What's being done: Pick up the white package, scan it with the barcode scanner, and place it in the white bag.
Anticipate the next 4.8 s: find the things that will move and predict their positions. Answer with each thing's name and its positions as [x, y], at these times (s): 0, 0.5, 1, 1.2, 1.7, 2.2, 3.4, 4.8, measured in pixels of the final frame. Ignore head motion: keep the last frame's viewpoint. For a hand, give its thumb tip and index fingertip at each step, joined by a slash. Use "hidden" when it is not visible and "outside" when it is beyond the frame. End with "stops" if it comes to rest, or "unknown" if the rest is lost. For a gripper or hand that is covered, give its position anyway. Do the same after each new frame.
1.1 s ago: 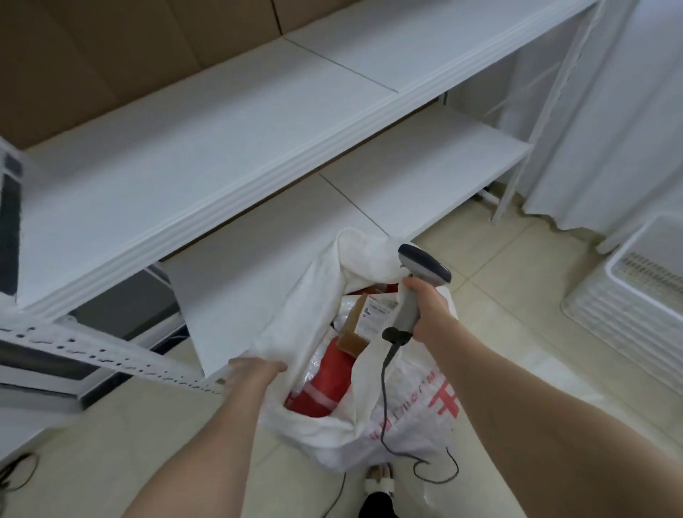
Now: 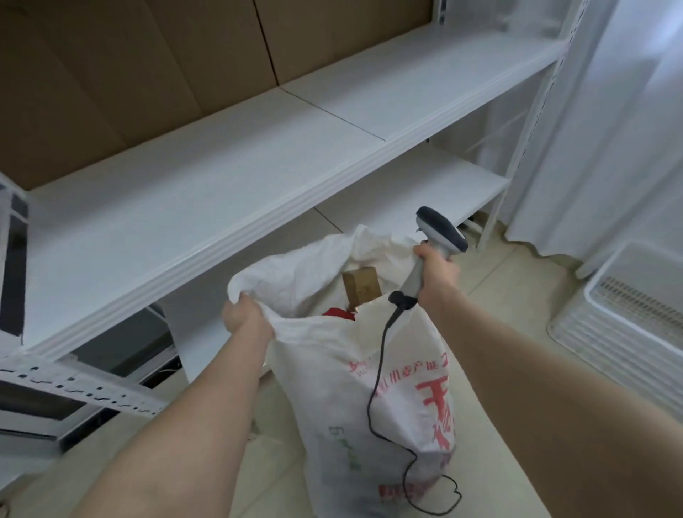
gray corded barcode scanner: [431, 251] [409, 296] [409, 247] [404, 280] [384, 338] [384, 333] [630, 187] [465, 174]
white woven bag with red print: [363, 374] [366, 387] [365, 382] [367, 389] [362, 386] [360, 373] [448, 335] hidden
left hand: [243, 295]/[242, 300] [288, 324]/[262, 292] [265, 299]/[265, 297] [274, 322]/[263, 314] [325, 366]/[317, 372] [326, 348]/[302, 332] [586, 209]/[571, 204] [450, 186]/[445, 186]
right hand: [411, 250]/[424, 256] [389, 293]/[400, 296] [394, 249]/[408, 255] [385, 279]/[394, 286] [370, 335]/[376, 341] [371, 331]/[378, 333] [612, 198]/[617, 188] [463, 181]/[461, 175]

